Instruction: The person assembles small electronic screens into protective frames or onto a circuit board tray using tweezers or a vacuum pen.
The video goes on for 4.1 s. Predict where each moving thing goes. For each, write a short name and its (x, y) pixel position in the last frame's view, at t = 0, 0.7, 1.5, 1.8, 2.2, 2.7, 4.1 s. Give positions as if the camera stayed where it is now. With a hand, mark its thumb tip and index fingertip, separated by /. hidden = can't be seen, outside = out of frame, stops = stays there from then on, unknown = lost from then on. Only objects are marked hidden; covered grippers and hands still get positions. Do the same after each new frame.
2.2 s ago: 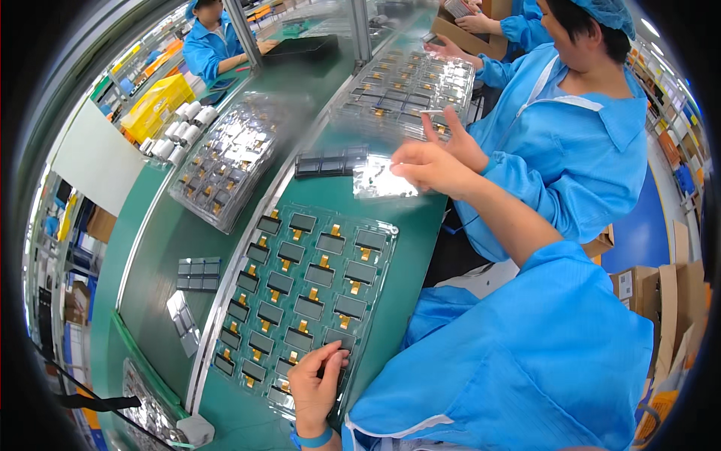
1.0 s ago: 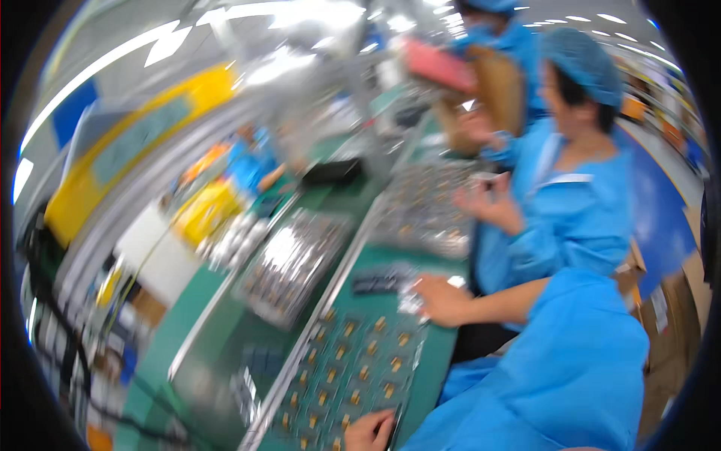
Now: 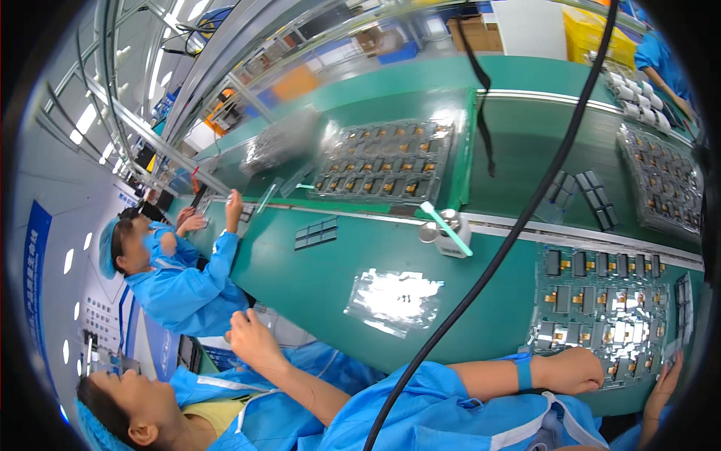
left hand: (590, 388)/(592, 385) (649, 350)/(658, 328) unknown

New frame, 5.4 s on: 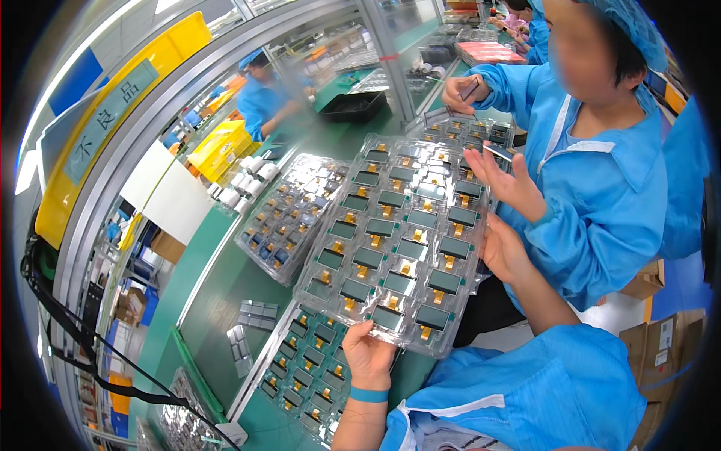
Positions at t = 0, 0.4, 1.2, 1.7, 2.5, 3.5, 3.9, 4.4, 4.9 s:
clear plastic tray of screens: (397, 239) (399, 247) (363, 270) (279, 297) (261, 340) (291, 348) (297, 355) (268, 336) (255, 343)
small screen with orange ribbon: hidden hidden hidden hidden hidden (277, 236) (341, 212) (359, 243) hidden
left hand: (370, 324)/(369, 294) (367, 332)/(369, 302) (342, 346)/(342, 318) (241, 379)/(242, 360) (252, 421)/(245, 397) (285, 433)/(276, 406) (279, 433)/(275, 406) (264, 434)/(259, 413) (250, 430)/(244, 409)
right hand: (490, 216)/(471, 208) (488, 219)/(482, 203) (474, 274)/(468, 266) (353, 284)/(350, 277) (326, 267)/(328, 256) (262, 240)/(261, 230) (273, 271)/(275, 267) (228, 377)/(215, 381) (185, 295)/(163, 319)

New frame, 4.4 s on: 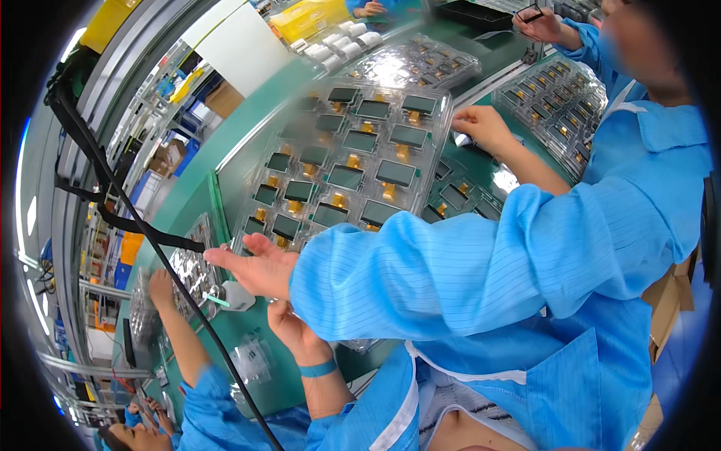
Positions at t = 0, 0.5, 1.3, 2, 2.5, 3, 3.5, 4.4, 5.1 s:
clear plastic tray of screens: (338, 192) (321, 192) (337, 186) (298, 253) (332, 261) (327, 276) (226, 315) (204, 363) (174, 384)
small screen with orange ribbon: (462, 136) hidden hidden hidden hidden hidden (413, 157) stops
small screen with orange ribbon: hidden hidden (489, 208) (361, 206) (276, 260) (265, 257) (194, 316) hidden hidden
left hand: (283, 307)/(287, 280) (269, 298)/(271, 271) (269, 286)/(275, 262) (312, 311)/(313, 272) (327, 315)/(326, 274) (304, 344)/(300, 301) (240, 382)/(227, 349) outside/(216, 431) outside/(203, 434)
right hand: (265, 230)/(247, 232) (264, 111)/(225, 129) (470, 161)/(463, 136) (374, 209)/(365, 192) (276, 264)/(265, 252) (285, 254)/(271, 241) (391, 250)/(381, 243) (407, 203)/(399, 198) (433, 181)/(428, 179)

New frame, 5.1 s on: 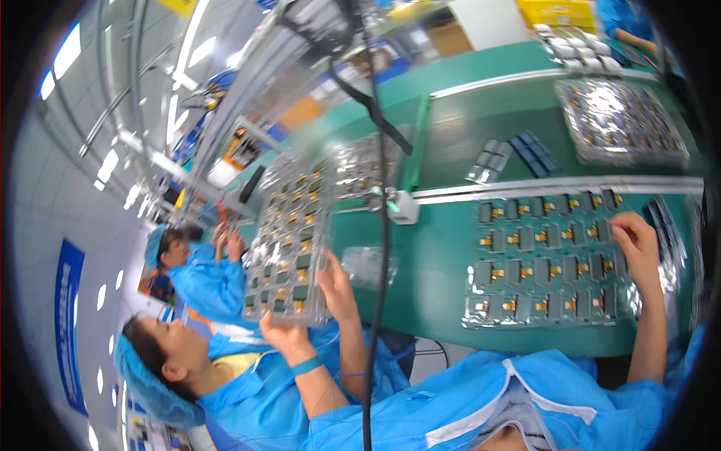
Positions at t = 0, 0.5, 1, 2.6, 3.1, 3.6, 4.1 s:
clear plastic tray of screens: (288, 239) (268, 228) (280, 215) hidden hidden hidden hidden
left hand: (268, 312)/(272, 291) (238, 290)/(240, 278) (365, 281)/(352, 255) (435, 283)/(432, 258) (485, 221)/(484, 201) (467, 215)/(475, 213) (461, 211)/(470, 210)
right hand: (618, 230)/(615, 226) (627, 230)/(622, 226) (649, 226)/(650, 214) (612, 310)/(612, 309) (603, 315)/(599, 310) (571, 279)/(561, 268) (530, 238)/(527, 225)

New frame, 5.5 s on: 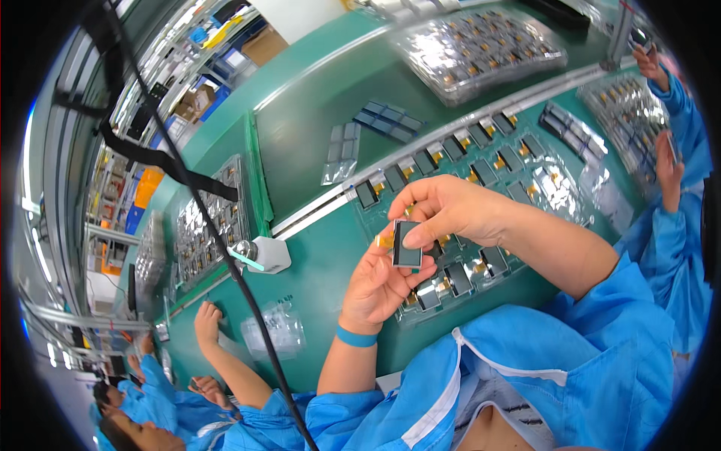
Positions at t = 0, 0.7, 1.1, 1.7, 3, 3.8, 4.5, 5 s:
small screen with orange ribbon: (407, 245) (412, 271) (422, 273) (432, 276) (391, 254) (378, 251) (377, 256) (420, 263)
film sheet of black frames: (389, 120) (389, 120) (389, 120) (389, 120) (389, 120) (365, 124) (400, 190) (414, 223)
left hand: (383, 256)/(399, 221) (395, 298)/(401, 243) (409, 297)/(415, 247) (411, 293)/(412, 248) (375, 270)/(382, 231) (368, 263)/(375, 229) (379, 261)/(364, 223) (420, 282)/(414, 227)
right hand: (411, 240)/(397, 216) (446, 290)/(445, 278) (456, 294)/(456, 291) (468, 262)/(470, 260) (538, 159)/(539, 143) (390, 147)/(396, 112) (427, 189)/(431, 189) (438, 201)/(422, 173)

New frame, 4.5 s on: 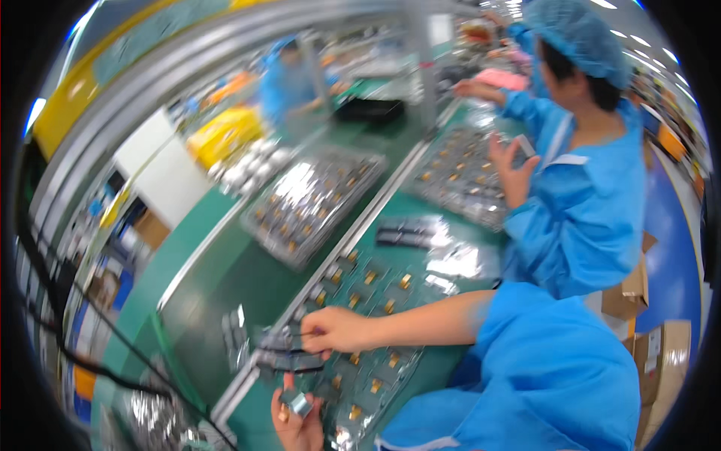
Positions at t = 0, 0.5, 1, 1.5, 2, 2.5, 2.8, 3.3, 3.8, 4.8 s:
small screen with orange ribbon: (296, 403) (328, 396) (340, 408) (329, 403) (359, 401) (366, 404) (373, 402) (376, 403) (348, 399) (322, 397)
film sheet of black frames: (288, 350) (306, 371) (331, 377) (332, 377) (343, 375) (343, 378) (350, 378) (351, 383) (340, 373) (340, 373)
black rectangular frame with blue tab: hidden hidden (320, 358) (321, 358) (338, 357) (338, 361) (346, 359) (348, 361) (332, 286) (341, 302)
left hand: (297, 407)/(276, 381) (333, 411)/(313, 372) (343, 425)/(332, 379) (329, 417)/(325, 376) (364, 420)/(346, 378) (373, 423)/(353, 380) (379, 422)/(358, 379) (380, 423)/(361, 383) (358, 415)/(339, 379) (324, 408)/(306, 381)
right hand: (308, 340)/(313, 339) (317, 349)/(299, 331) (333, 355)/(309, 342) (333, 357)/(312, 344) (354, 365)/(332, 352) (355, 367)/(330, 352) (361, 368)/(342, 355) (363, 368)/(349, 355) (349, 271)/(331, 282) (358, 284)/(326, 288)

